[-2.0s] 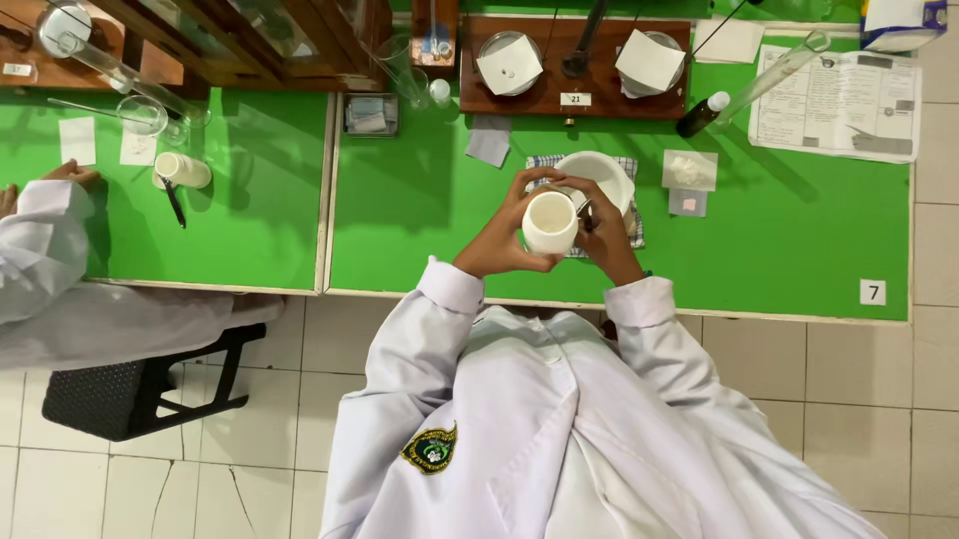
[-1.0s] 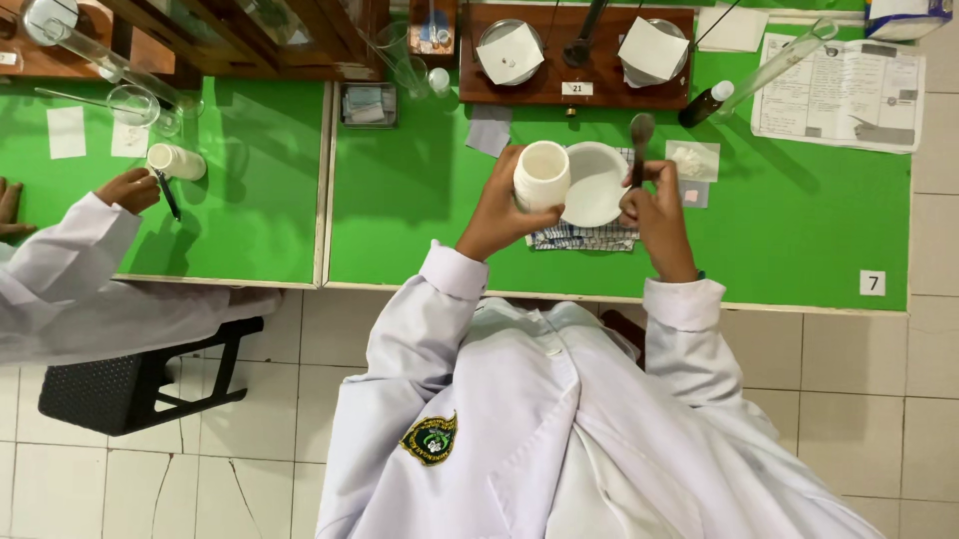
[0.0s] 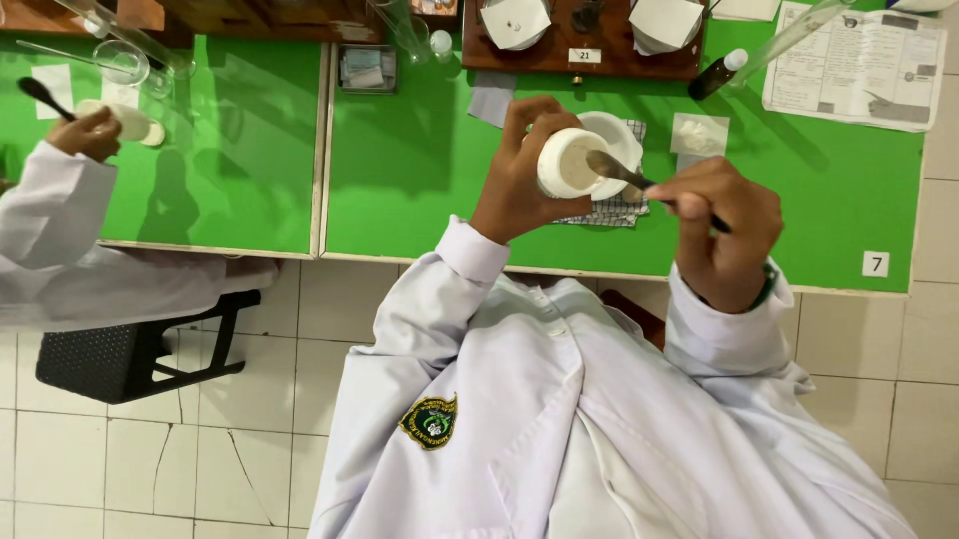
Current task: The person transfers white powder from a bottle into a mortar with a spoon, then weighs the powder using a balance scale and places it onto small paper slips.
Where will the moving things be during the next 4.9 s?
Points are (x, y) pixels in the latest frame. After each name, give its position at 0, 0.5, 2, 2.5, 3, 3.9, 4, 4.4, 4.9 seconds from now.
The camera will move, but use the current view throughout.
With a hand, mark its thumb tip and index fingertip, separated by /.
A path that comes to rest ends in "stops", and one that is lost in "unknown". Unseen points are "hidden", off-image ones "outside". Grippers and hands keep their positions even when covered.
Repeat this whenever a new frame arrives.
white plastic powder bottle: (569, 163) (586, 181) (611, 109) (637, 56) (551, 105) (518, 120) (518, 121) (518, 123) (547, 105)
dark spoon: (652, 187) (612, 191) (666, 126) (696, 65) (702, 38) (695, 29) (694, 29) (697, 30) (712, 30)
left hand: (592, 195)/(579, 129) (601, 194)/(585, 149) (612, 137)/(617, 82) (643, 80)/(641, 34) (568, 118)/(551, 88) (534, 132)/(514, 104) (534, 132)/(514, 104) (535, 134)/(515, 106) (564, 119)/(544, 89)
right hand: (686, 195)/(657, 196) (624, 173)/(606, 186) (710, 119)/(681, 126) (736, 66)/(712, 67) (730, 44)/(713, 42) (719, 31)/(702, 33) (718, 30)/(702, 32) (721, 29)/(702, 33) (741, 34)/(722, 34)

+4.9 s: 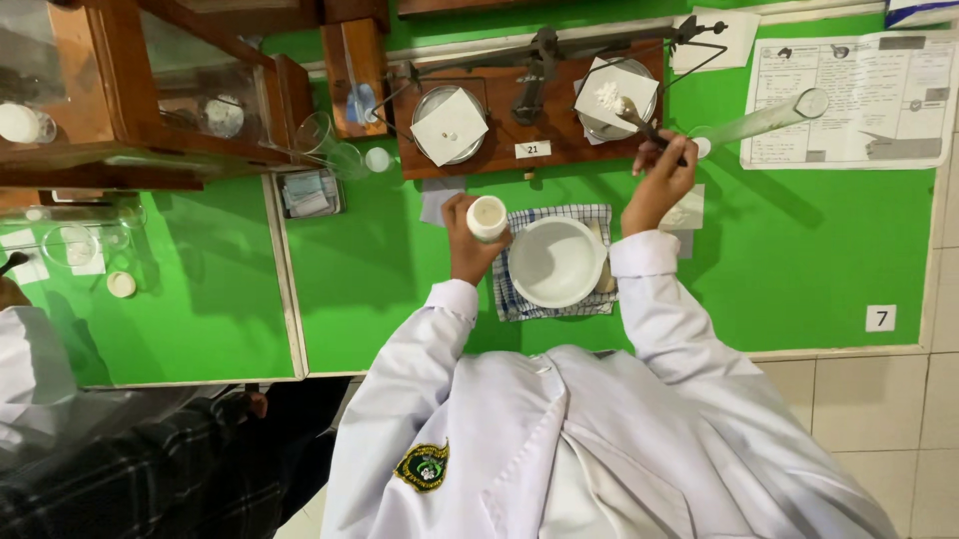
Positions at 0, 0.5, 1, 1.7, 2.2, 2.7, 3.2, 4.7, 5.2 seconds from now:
white plastic powder bottle: (487, 219) (565, 199) (470, 240) (449, 304) (442, 316) (456, 305) (448, 302) (448, 304) (466, 342)
dark spoon: (650, 132) (590, 222) (578, 249) (479, 274) hidden hidden hidden (505, 296) (518, 284)
white bottle cap: hidden hidden hidden hidden (402, 325) (430, 319) (418, 304) (402, 310) (432, 362)
left hand: (508, 229)/(481, 205) (581, 217)/(567, 171) (494, 252)/(460, 224) (478, 312)/(441, 283) (404, 334)/(400, 292) (448, 318)/(443, 294) (445, 305)/(445, 296) (423, 296)/(418, 289) (474, 362)/(473, 358)
right hand: (682, 139)/(662, 134) (604, 231)/(591, 226) (610, 250)/(597, 236) (471, 280)/(465, 275) (473, 281)/(470, 312) (486, 273)/(487, 305) (477, 286)/(484, 317) (465, 305)/(464, 265) (508, 288)/(460, 308)

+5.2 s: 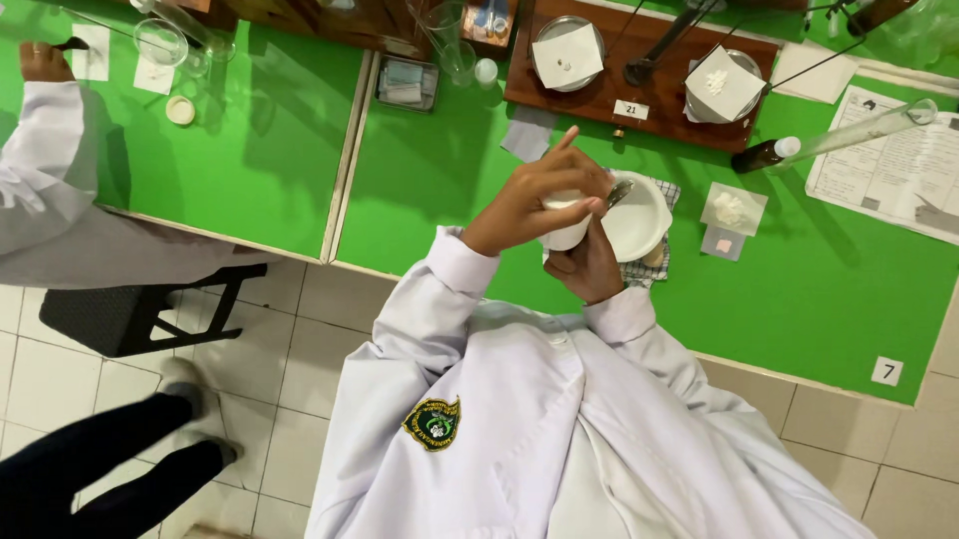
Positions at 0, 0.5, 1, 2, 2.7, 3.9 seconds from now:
white plastic powder bottle: (565, 223) (571, 226) (573, 219) (586, 200) (585, 206) (576, 216)
dark spoon: (613, 201) (619, 190) (617, 184) (645, 222) (645, 223) (629, 224)
white bottle cap: (560, 199) (564, 207) (559, 199) (572, 177) (570, 185) (557, 196)
left hand: (607, 205)/(603, 205) (610, 222)/(610, 211) (605, 205)/(600, 205) (586, 211)/(592, 140) (591, 218)/(587, 154) (610, 216)/(601, 186)
right hand: (599, 205)/(548, 209) (606, 202)/(548, 210) (609, 196)/(552, 210) (584, 232)/(599, 168) (598, 235)/(598, 173) (597, 222)/(582, 182)

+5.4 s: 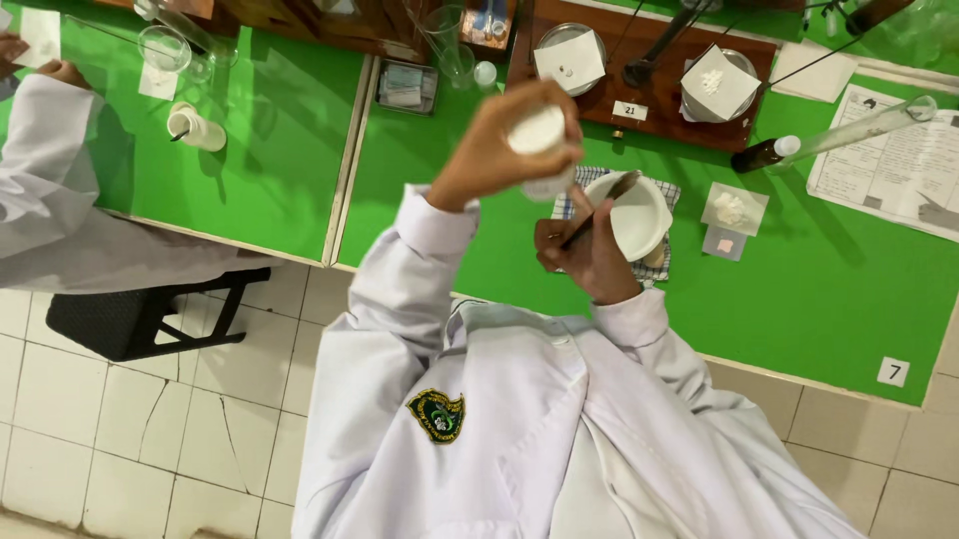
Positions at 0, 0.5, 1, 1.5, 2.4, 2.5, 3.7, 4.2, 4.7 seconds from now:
dark spoon: (598, 211) (717, 233) (715, 216) (723, 204) (732, 155) (731, 155) (723, 152) stops
right hand: (610, 202)/(544, 177) (696, 232)/(680, 222) (695, 215)/(678, 207) (694, 193)/(687, 210) (714, 140)/(709, 154) (714, 141)/(709, 154) (708, 137)/(707, 153) stops

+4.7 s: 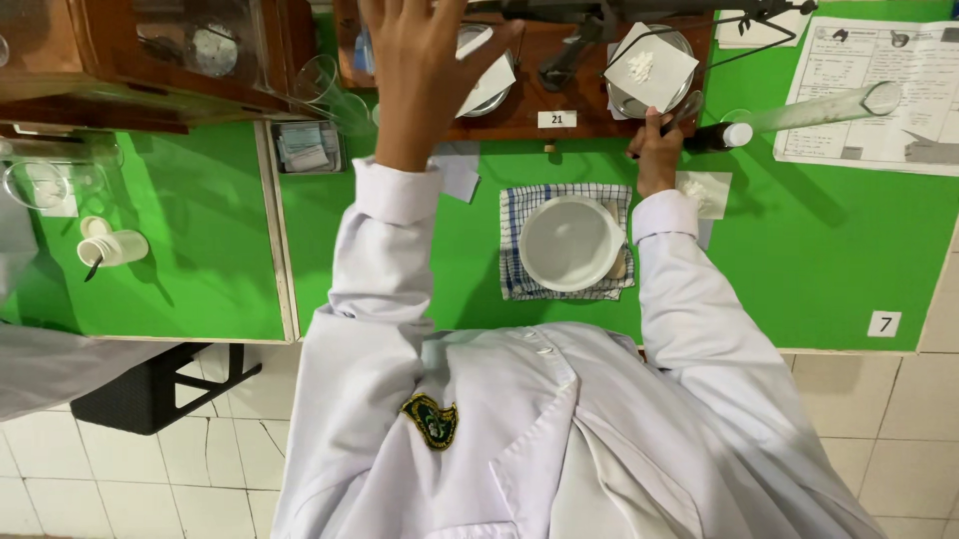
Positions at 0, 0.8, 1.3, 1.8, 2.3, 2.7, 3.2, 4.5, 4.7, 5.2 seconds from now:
dark spoon: (677, 118) (690, 118) (684, 118) (683, 115) (682, 114) (682, 113) (681, 147) (623, 184) (621, 182) (623, 230)
right hand: (653, 106)/(653, 127) (664, 108)/(666, 123) (665, 106)/(665, 122) (662, 105)/(661, 124) (660, 102)/(661, 121) (661, 104)/(662, 123) (664, 143)/(654, 147) (625, 220)/(622, 217) (623, 216)/(623, 208) (625, 234)/(622, 218)

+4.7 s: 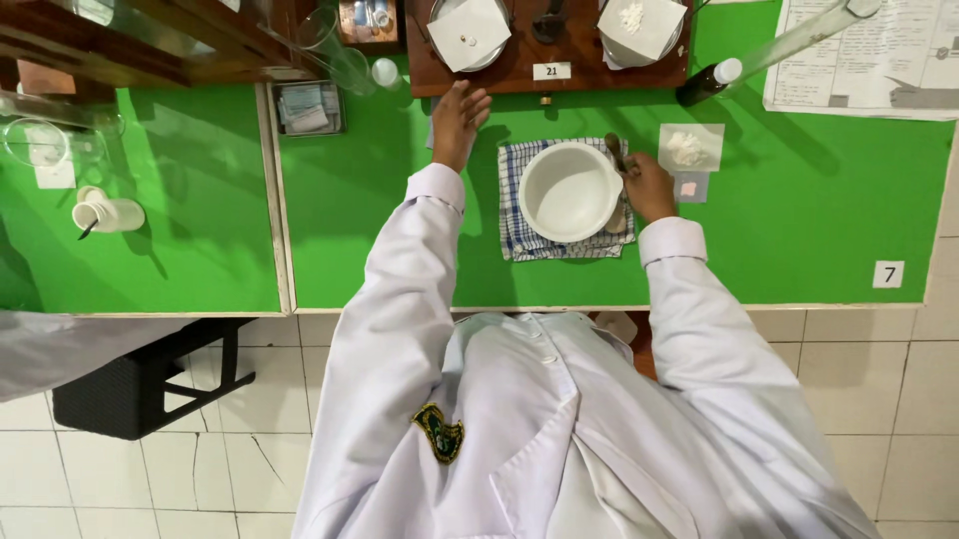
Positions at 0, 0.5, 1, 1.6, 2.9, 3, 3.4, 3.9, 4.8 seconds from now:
dark spoon: (617, 156) (622, 202) (602, 193) stops
left hand: (460, 83)/(469, 82) (446, 69)/(457, 74) (436, 57)/(439, 69) (437, 38)/(433, 48) (442, 38)/(452, 44) stops
right hand: (622, 172)/(621, 164) (625, 186)/(621, 171) (633, 51)/(634, 61) (631, 29)/(637, 34) stops

